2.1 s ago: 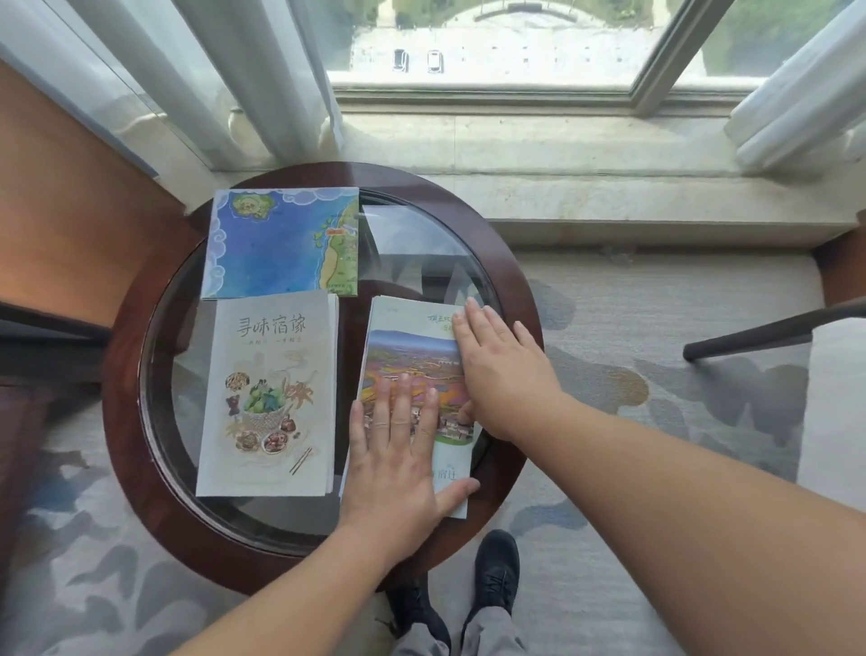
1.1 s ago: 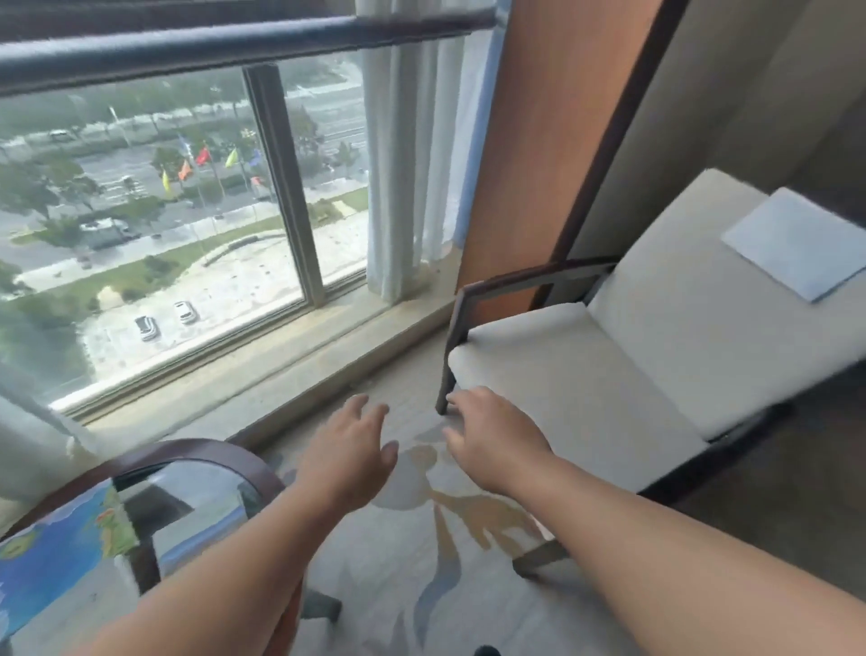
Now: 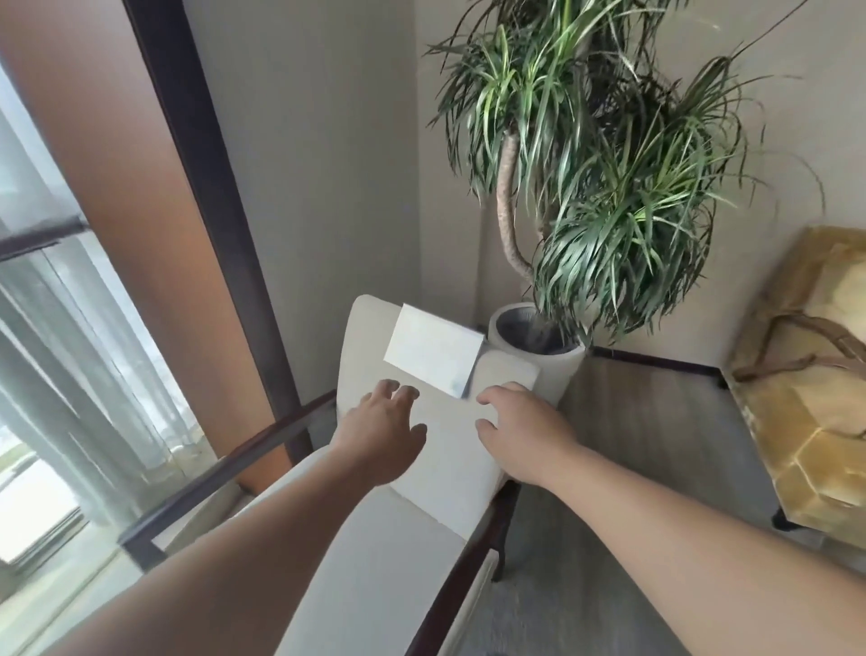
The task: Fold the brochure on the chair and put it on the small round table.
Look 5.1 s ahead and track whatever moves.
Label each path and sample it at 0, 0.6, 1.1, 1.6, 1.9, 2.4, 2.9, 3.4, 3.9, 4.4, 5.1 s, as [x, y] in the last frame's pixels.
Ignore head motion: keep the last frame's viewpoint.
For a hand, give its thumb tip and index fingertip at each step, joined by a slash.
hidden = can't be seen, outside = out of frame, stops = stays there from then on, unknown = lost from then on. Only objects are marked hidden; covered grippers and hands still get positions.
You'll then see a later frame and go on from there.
pale blue illustrated brochure: [434, 349] [439, 343] [429, 352] [284, 353] [52, 533] hidden hidden hidden hidden hidden hidden
left hand: [422, 419]/[414, 386] [443, 340]/[435, 323] [431, 333]/[417, 328] [281, 351]/[285, 350] outside unknown
right hand: [480, 414]/[477, 393] [472, 329]/[472, 319] [457, 331]/[457, 325] [309, 357]/[321, 359] [69, 479]/[107, 444] unknown

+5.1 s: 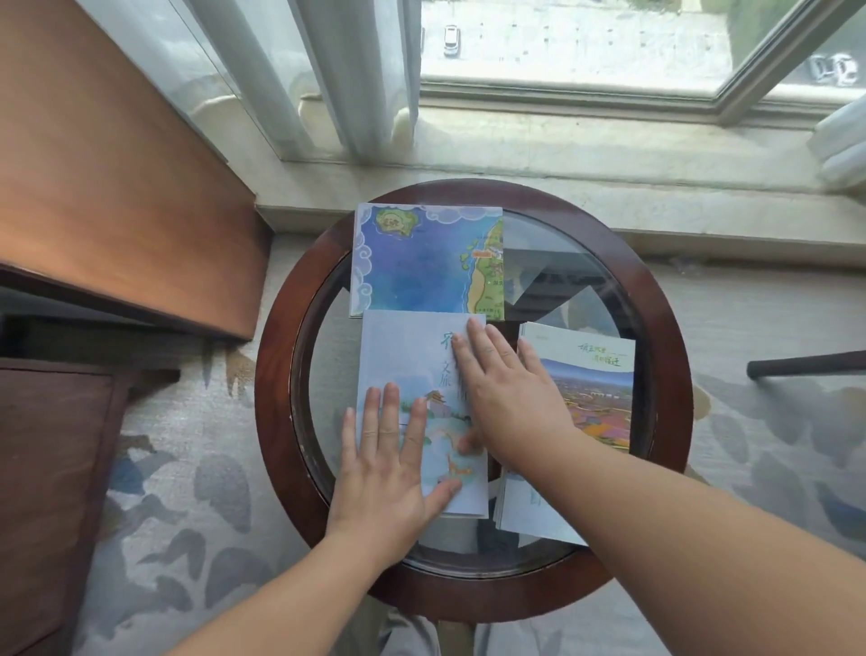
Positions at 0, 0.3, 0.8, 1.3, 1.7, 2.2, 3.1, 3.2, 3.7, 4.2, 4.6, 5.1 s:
brochure with landscape photo cover: [579, 426] [579, 426] [572, 437] [582, 439] [475, 411] [425, 416] [422, 429] [422, 429] [422, 429] [422, 429] [425, 319] [426, 319]
folded blue sea map: [428, 261] [428, 261] [428, 261] [428, 261] [428, 261] [428, 261] [432, 253] [434, 223] [401, 367] [420, 421] stops
left hand: [452, 479]/[413, 406] [453, 463]/[417, 389] [545, 398]/[522, 373] [535, 396]/[541, 374] [416, 358]/[418, 337] [402, 365]/[358, 337] [379, 217]/[363, 212] [370, 184]/[370, 175] [330, 341]/[315, 301] [383, 452]/[335, 440] [396, 400]/[352, 390] [391, 399]/[351, 397]
right hand: [455, 426]/[459, 325] [451, 428]/[463, 330] [608, 410]/[640, 404] [610, 412]/[635, 409] [521, 365]/[538, 364] [462, 383]/[485, 370] [495, 284]/[492, 287] [493, 265]/[494, 259] [498, 360]/[491, 363] [456, 358]/[450, 317] [449, 402]/[465, 385] [464, 403]/[479, 392]

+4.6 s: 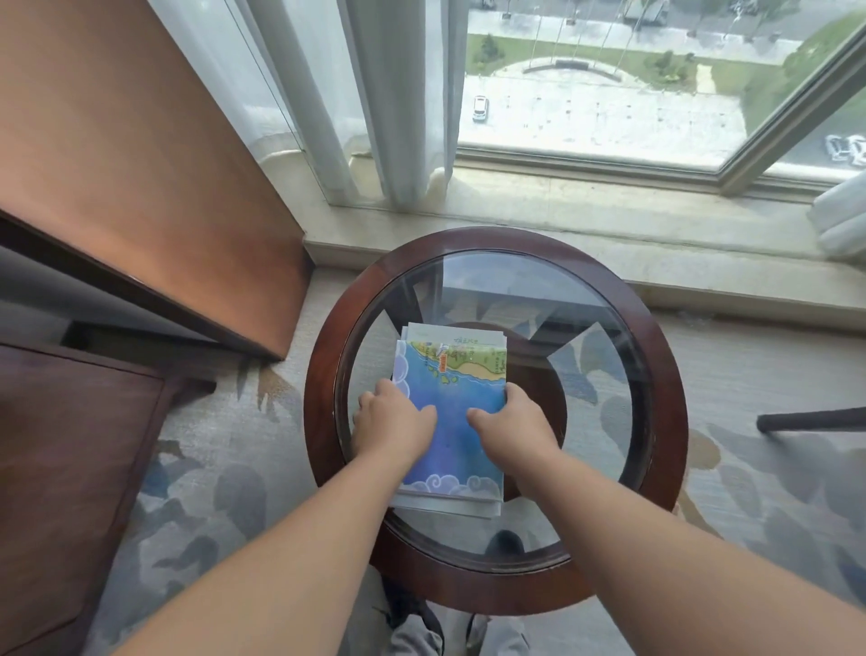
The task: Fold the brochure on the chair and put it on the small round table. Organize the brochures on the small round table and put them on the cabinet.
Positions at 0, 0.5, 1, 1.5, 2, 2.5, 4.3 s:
brochure with landscape photo cover: [456, 334] [456, 335] [455, 325] [275, 223] hidden hidden outside
folded blue sea map: [451, 418] [449, 422] [454, 414] [361, 375] outside hidden outside
left hand: [425, 404]/[387, 394] [421, 403]/[385, 401] [428, 398]/[419, 385] [280, 368]/[274, 339] unknown
right hand: [471, 407]/[485, 396] [483, 411]/[496, 404] [482, 400]/[490, 396] [388, 332]/[391, 336] unknown

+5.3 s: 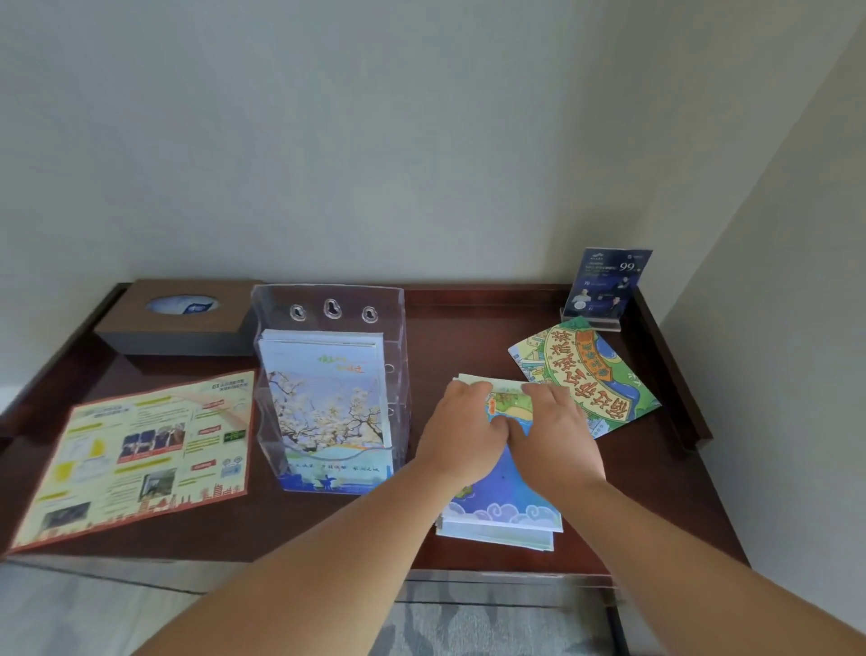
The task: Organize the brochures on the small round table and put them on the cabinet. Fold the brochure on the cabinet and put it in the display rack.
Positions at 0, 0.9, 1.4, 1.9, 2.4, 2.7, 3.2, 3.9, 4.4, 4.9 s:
red trifold fire safety brochure: [146, 457] [146, 457] [146, 457] [157, 454] [120, 456] [126, 460] [127, 466] [147, 452] [153, 431] [125, 424]
left hand: [499, 409]/[492, 389] [34, 457]/[65, 413] [85, 463]/[99, 435] [140, 494]/[151, 463] [94, 452]/[108, 437] [85, 461]/[103, 447] [96, 467]/[100, 455] [101, 462]/[102, 447] [46, 431]/[45, 397] [113, 419]/[138, 434]
right hand: [505, 413]/[525, 382] [121, 466]/[150, 416] [157, 450]/[178, 420] [218, 440]/[253, 430] [99, 440]/[127, 434] [144, 458]/[168, 440] [166, 459]/[168, 464] [176, 450]/[188, 449] [179, 443]/[180, 445] [145, 374]/[115, 409]

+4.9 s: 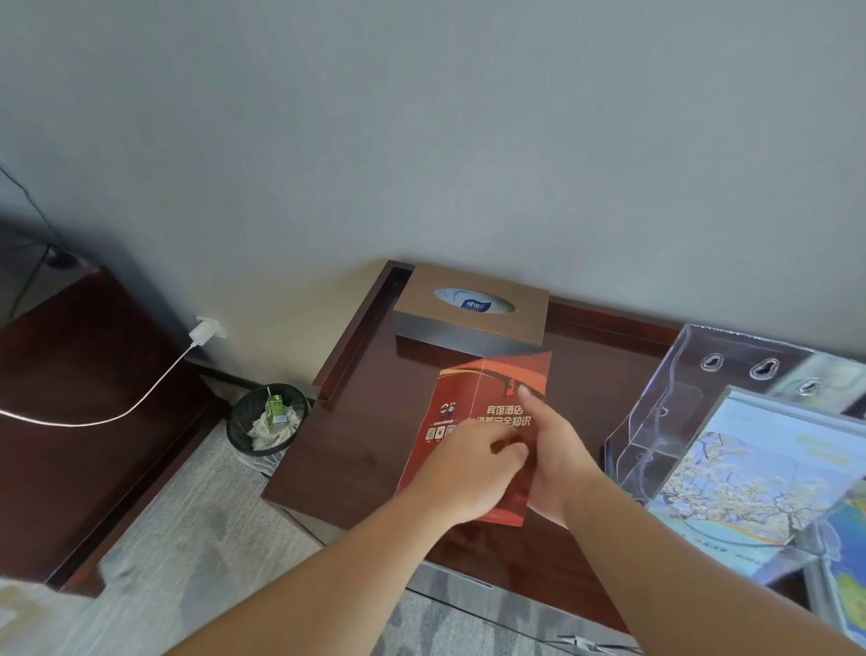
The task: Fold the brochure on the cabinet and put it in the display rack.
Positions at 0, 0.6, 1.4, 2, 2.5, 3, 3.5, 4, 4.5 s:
red trifold fire safety brochure: [484, 433] [497, 406] [482, 435] [459, 487] [462, 459] [457, 461] [475, 480] [620, 438] [809, 463]
left hand: [519, 437]/[522, 454] [467, 376]/[481, 383] [455, 406]/[464, 384] [481, 439]/[470, 397] [482, 476]/[466, 431] [449, 418]/[441, 405] [442, 444]/[458, 447] [573, 411]/[593, 426] [757, 445]/[776, 470]
right hand: [517, 386]/[478, 414] [508, 394]/[491, 387] [497, 423]/[492, 405] [478, 496]/[488, 412] [481, 492]/[493, 404] [474, 449]/[485, 441] [491, 467]/[497, 462] [669, 444]/[672, 447] outside

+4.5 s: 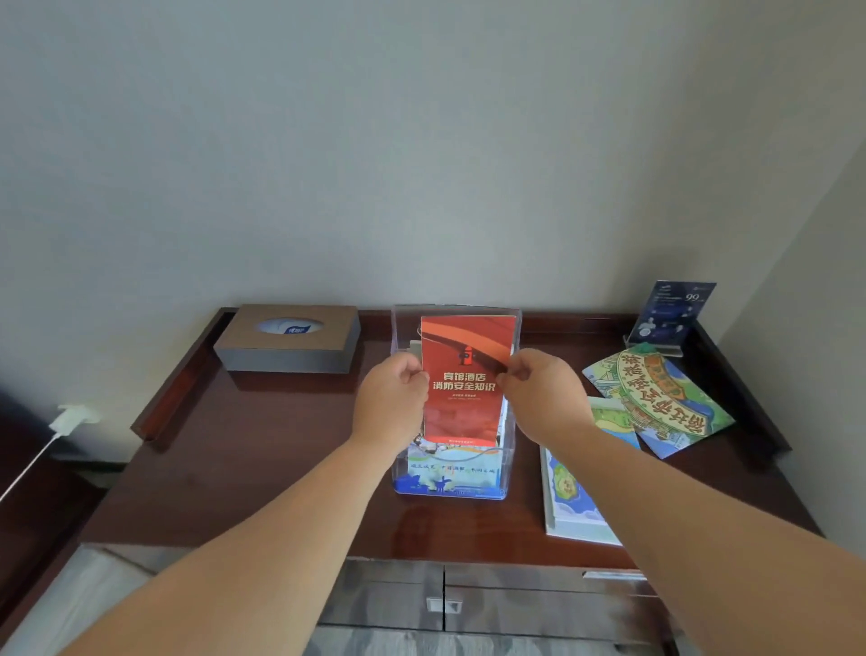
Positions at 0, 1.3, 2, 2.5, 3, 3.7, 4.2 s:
red trifold fire safety brochure: [464, 380] [457, 420] [440, 420] stops
colorful green cartoon map brochure: [659, 398] [659, 398] [659, 398] [659, 398] [651, 396] [668, 397] [662, 363]
left hand: [417, 374]/[425, 387] [411, 394]/[417, 397] [525, 370]/[527, 379] [604, 423]/[609, 434] [637, 423]/[636, 434] [635, 417]/[640, 427] [737, 364]/[677, 352]
right hand: [504, 374]/[500, 380] [495, 401]/[496, 409] [590, 415]/[589, 425] [707, 439]/[702, 443] [694, 409]/[699, 407] [726, 403]/[727, 407] [672, 415]/[671, 403]

